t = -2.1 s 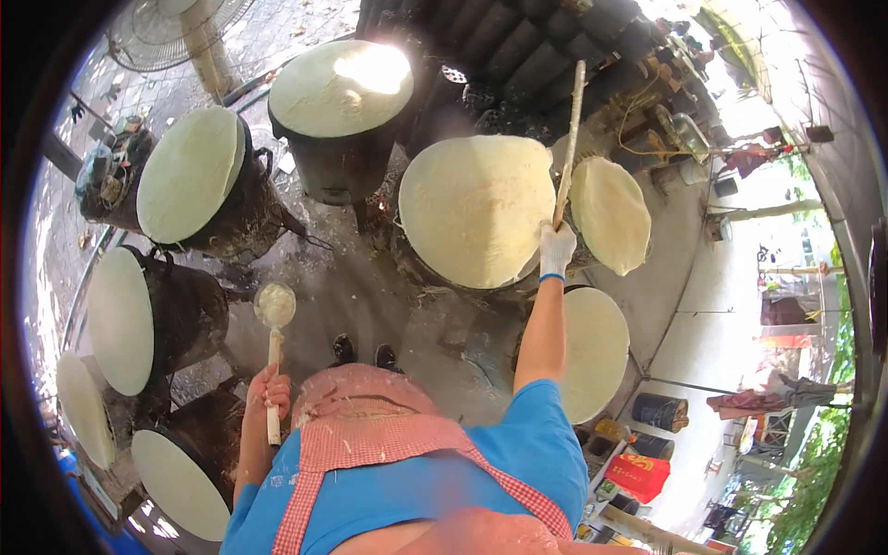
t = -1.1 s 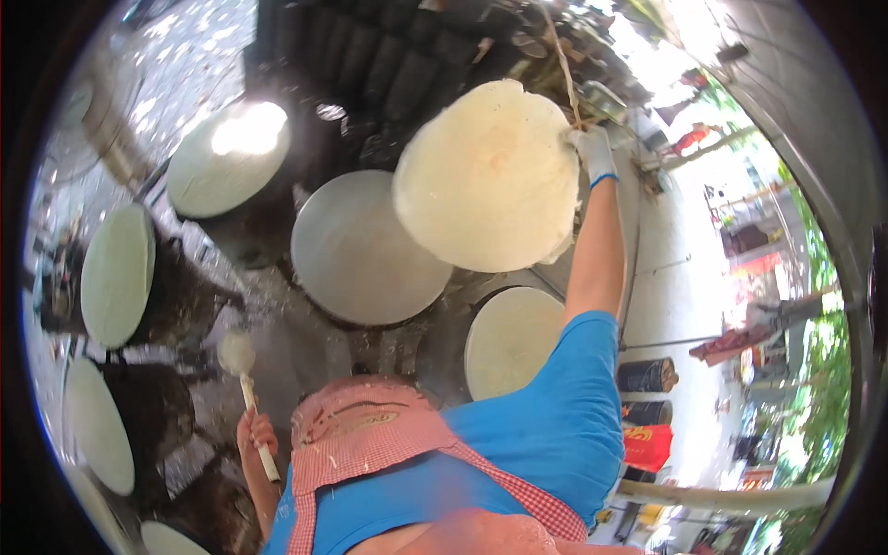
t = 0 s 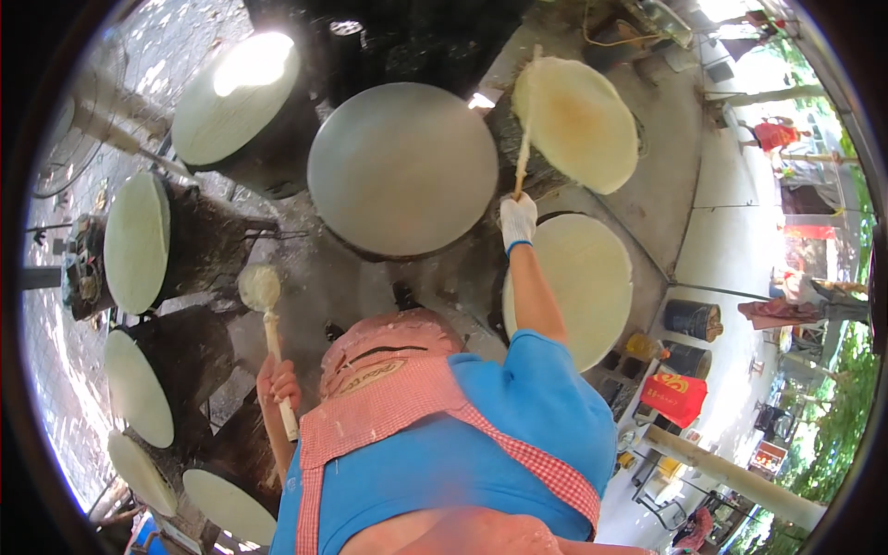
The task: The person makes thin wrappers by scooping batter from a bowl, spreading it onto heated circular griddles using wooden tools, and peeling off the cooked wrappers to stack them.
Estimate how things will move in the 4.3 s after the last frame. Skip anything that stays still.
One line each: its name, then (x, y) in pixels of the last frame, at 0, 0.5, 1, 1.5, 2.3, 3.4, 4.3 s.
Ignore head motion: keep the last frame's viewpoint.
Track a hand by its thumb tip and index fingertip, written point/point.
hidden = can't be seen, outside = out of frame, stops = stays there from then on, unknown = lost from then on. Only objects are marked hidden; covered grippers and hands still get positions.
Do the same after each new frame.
ladle with wooden handle: (272, 336) (214, 357) (206, 375) (234, 393) (390, 527) (347, 528) outside
long wooden spreader stick: (527, 128) (416, 202) (279, 34) (232, 273) (301, 526) (332, 515) (329, 543)
left hand: (270, 356)/(271, 373) (212, 372)/(218, 364) (207, 396)/(212, 381) (239, 409)/(241, 402) (400, 525)/(399, 524) (347, 527)/(348, 524) outside
right hand: (508, 198)/(506, 199) (376, 259)/(380, 251) (263, 112)/(261, 115) (96, 467)/(123, 448) (291, 509)/(279, 501) (336, 505)/(328, 494) (330, 522)/(325, 517)

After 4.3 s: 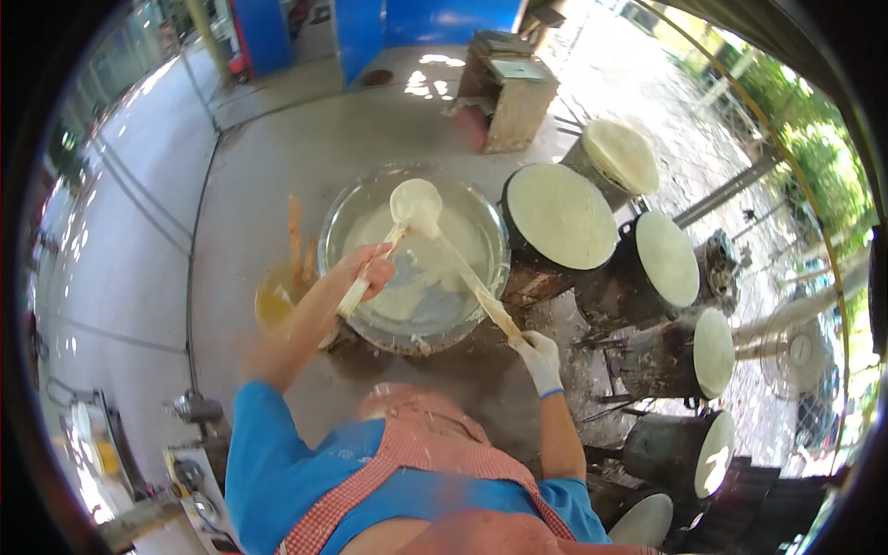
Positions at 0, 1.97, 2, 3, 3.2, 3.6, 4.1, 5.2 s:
ladle with wooden handle: (391, 240) (674, 546) (681, 541) (673, 441) (661, 452) (656, 450) (657, 446) (654, 433)
long wooden spreader stick: (476, 286) outside outside outside (655, 542) (650, 545) outside (625, 545)
left hand: (385, 239)/(378, 256) (668, 526)/(673, 531) (672, 524)/(675, 528) (670, 431)/(668, 424) (659, 442)/(655, 450) (652, 441)/(650, 444) (649, 443)/(650, 438) (647, 429)/(647, 438)
right hand: (514, 343)/(515, 339) outside outside outside (627, 548)/(624, 547) outside/(621, 554) outside outside

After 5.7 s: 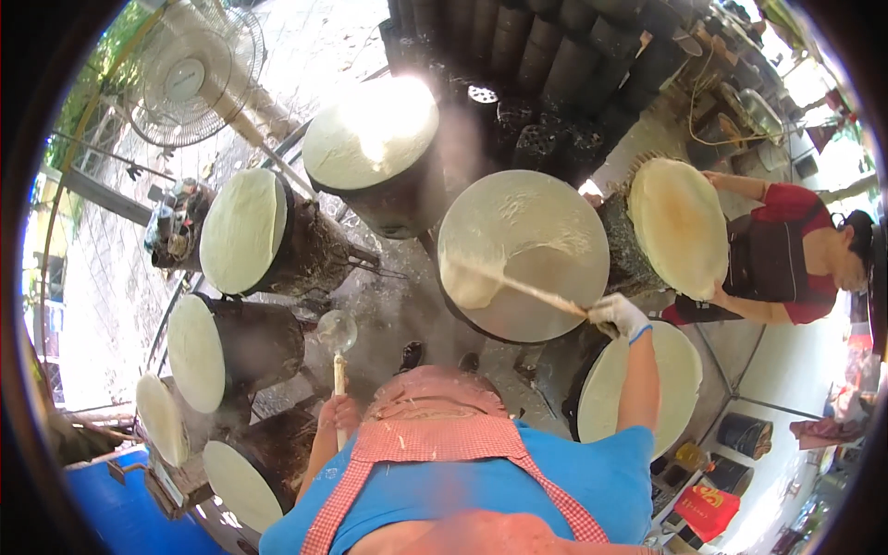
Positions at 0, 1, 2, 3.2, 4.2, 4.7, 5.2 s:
ladle with wooden handle: (339, 372) (292, 368) (326, 370) (325, 363) (439, 283) (377, 333) (301, 394)
long wooden spreader stick: (524, 287) (483, 338) (473, 313) (536, 311) (548, 321) (467, 330) (323, 252)
left hand: (341, 395)/(349, 380) (281, 383)/(273, 393) (313, 392)/(318, 393) (320, 376)/(311, 385) (450, 296)/(446, 289) (370, 338)/(369, 343) (306, 401)/(307, 400)
right hand: (590, 315)/(581, 307) (473, 391)/(482, 392) (489, 365)/(497, 364) (518, 351)/(518, 348) (535, 383)/(546, 382) (467, 385)/(487, 374) (368, 304)/(381, 283)

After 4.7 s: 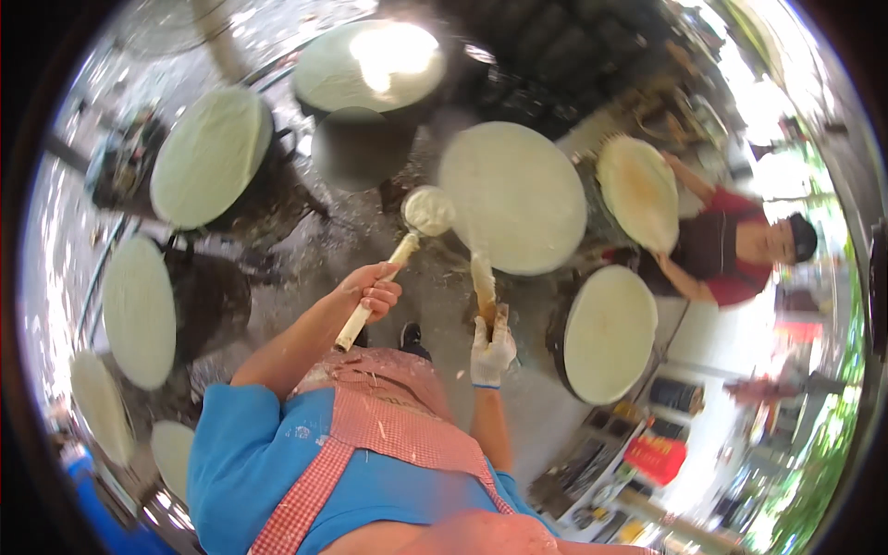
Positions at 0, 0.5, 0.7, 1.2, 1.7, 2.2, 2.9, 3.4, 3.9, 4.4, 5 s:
ladle with wooden handle: (398, 259) (286, 341) (262, 373) (241, 406) (281, 472) (299, 517) (280, 525) (345, 540) (375, 535) (373, 526) outside
long wooden spreader stick: (480, 264) (327, 176) (275, 151) (165, 157) (69, 181) hidden (128, 470) (231, 526) (334, 536) (313, 526) outside
thin round cooked wrapper: (211, 157) (211, 157) (211, 157) (209, 163) (179, 195) (85, 280) (98, 405) stops
left hand: (388, 265)/(387, 270) (293, 349)/(292, 349) (267, 382)/(271, 386) (248, 409)/(252, 414) (292, 471)/(298, 478) (309, 518)/(323, 525) (289, 526)/(290, 524) (344, 535)/(350, 536) (368, 536)/(370, 533) (373, 523)/(376, 522) outside
right hand: (479, 319)/(498, 307) (376, 233)/(389, 213) (315, 208)/(328, 203) (248, 131)/(263, 125) (118, 162)/(128, 141) unknown

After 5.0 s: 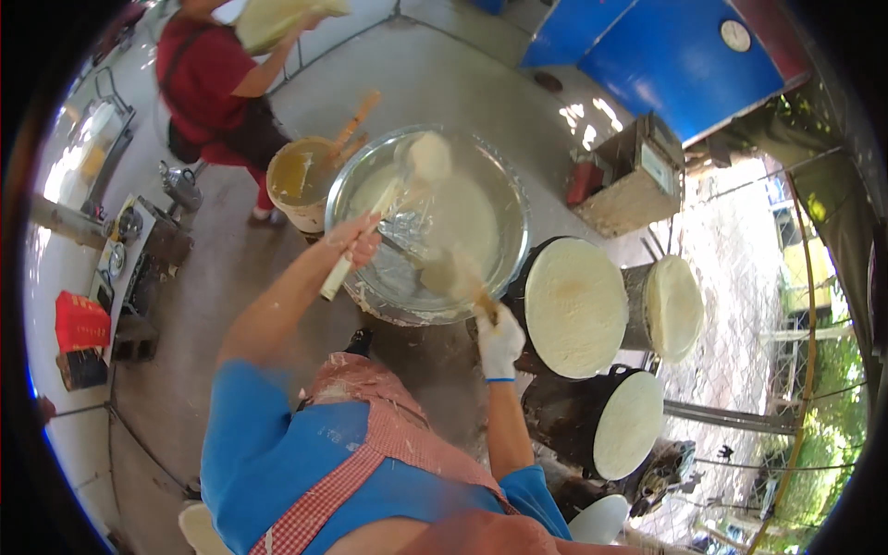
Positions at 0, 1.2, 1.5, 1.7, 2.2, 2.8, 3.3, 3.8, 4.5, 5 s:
ladle with wooden handle: (384, 211) (421, 133) (415, 230) (472, 266) (584, 451) (604, 547) (624, 533) (593, 493) (584, 486) (582, 492)
long wooden spreader stick: (458, 277) (528, 220) (492, 329) (511, 336) (553, 483) outside outside outside (591, 551) (588, 539)
left hand: (375, 213)/(377, 223) (398, 182)/(406, 173) (404, 229)/(389, 243) (447, 271)/(436, 284) (573, 443)/(579, 460) (595, 551)/(602, 543) (610, 527)/(626, 532) (579, 485)/(599, 490) (568, 487)/(586, 480) (567, 493)/(587, 487)
right hand: (479, 309)/(490, 300) (525, 334)/(526, 324) (496, 395)/(504, 387) (488, 412)/(492, 401) (509, 521)/(509, 515) outside outside outside stops

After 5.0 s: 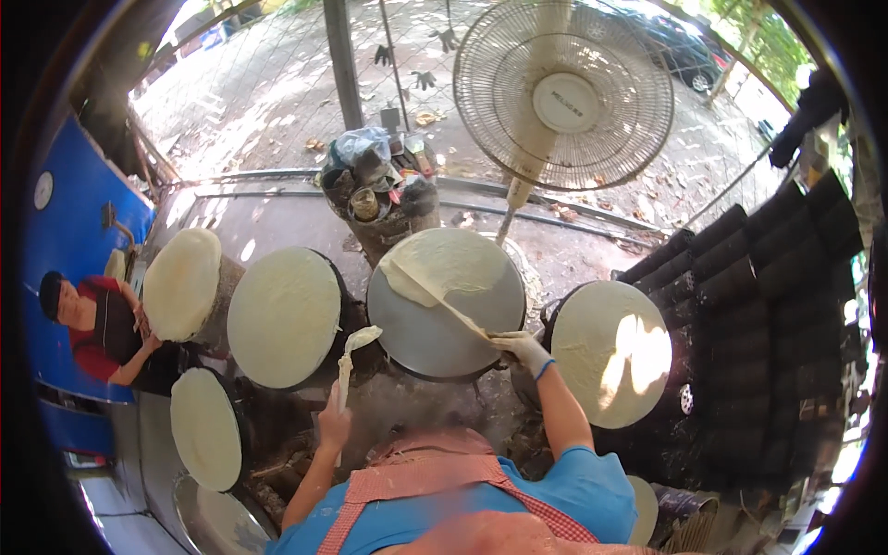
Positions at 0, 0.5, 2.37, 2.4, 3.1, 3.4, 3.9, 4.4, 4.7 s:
ladle with wooden handle: (344, 382) (340, 428) (290, 471) (288, 471) (302, 459) (330, 447) (339, 443) (314, 435) (314, 427)
long wooden spreader stick: (444, 304) (470, 291) (447, 393) (454, 391) (446, 376) (427, 363) (515, 295) (447, 328) (488, 317)
left hand: (345, 411)/(333, 382) (346, 459)/(332, 435) (291, 494)/(292, 477) (287, 497)/(291, 484) (298, 484)/(310, 470) (322, 471)/(338, 456) (333, 468)/(326, 478) (310, 449)/(317, 447) (307, 437)/(301, 447)
right hand: (495, 340)/(492, 336) (506, 313)/(502, 312) (446, 435)/(454, 431) (454, 439)/(461, 436) (454, 416)/(463, 413) (455, 409)/(463, 406) (505, 334)/(508, 325) (463, 387)/(466, 381) (502, 356)/(508, 353)

